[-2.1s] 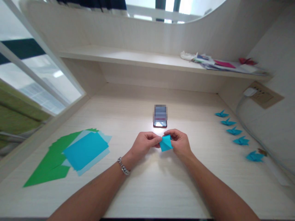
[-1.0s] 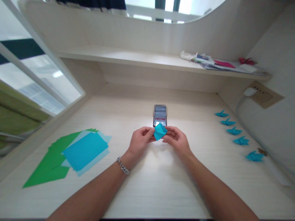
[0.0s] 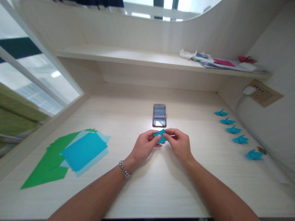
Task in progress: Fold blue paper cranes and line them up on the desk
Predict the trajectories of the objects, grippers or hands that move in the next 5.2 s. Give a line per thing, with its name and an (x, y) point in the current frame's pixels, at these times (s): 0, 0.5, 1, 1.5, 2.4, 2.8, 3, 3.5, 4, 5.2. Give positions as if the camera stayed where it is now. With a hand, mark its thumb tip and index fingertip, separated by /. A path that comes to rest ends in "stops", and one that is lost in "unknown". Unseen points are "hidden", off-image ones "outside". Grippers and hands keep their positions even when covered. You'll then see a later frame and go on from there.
partly folded blue origami paper: (160, 136) (160, 138) (160, 141) (160, 142) (160, 142) (161, 143) (163, 140) (164, 138) (164, 138) (160, 144)
right hand: (165, 135)/(164, 132) (164, 135)/(163, 133) (163, 136)/(162, 134) (163, 136)/(161, 136) (163, 136)/(161, 137) (164, 136)/(162, 137) (166, 134)/(165, 136) (168, 131)/(167, 134) (168, 131)/(167, 134) (161, 138)/(161, 141)

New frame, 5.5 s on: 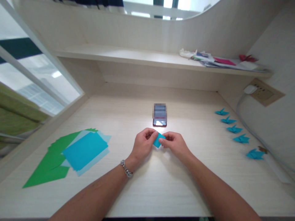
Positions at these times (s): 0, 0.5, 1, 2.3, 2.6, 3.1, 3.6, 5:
left hand: (158, 134)/(158, 135) (156, 131)/(155, 133) (157, 131)/(156, 133) (158, 131)/(157, 133) (155, 129)/(153, 130) (159, 133)/(157, 131) (158, 132)/(158, 135) (158, 133)/(158, 135)
right hand: (159, 140)/(160, 140) (156, 142)/(158, 145) (157, 139)/(161, 144) (164, 131)/(164, 143) (163, 132)/(164, 140) (163, 133)/(163, 139) (163, 133)/(162, 137) (160, 137)/(163, 142)

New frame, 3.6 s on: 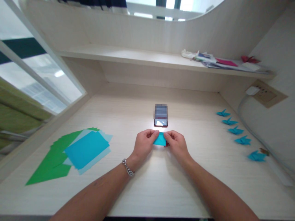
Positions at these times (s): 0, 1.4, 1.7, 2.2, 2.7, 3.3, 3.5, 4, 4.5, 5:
partly folded blue origami paper: (160, 139) (160, 138) (162, 142) (162, 142) (161, 143) (161, 144) (161, 144) (161, 146) (161, 144) (161, 143)
left hand: (159, 133)/(159, 135) (160, 133)/(159, 135) (161, 138)/(161, 136) (161, 139)/(161, 137) (160, 140)/(160, 137) (159, 141)/(160, 138) (159, 141)/(161, 139) (160, 142)/(161, 140) (159, 137)/(162, 135) (161, 138)/(161, 131)
right hand: (164, 134)/(163, 138) (161, 138)/(164, 142) (162, 138)/(163, 141) (163, 139)/(161, 136) stops

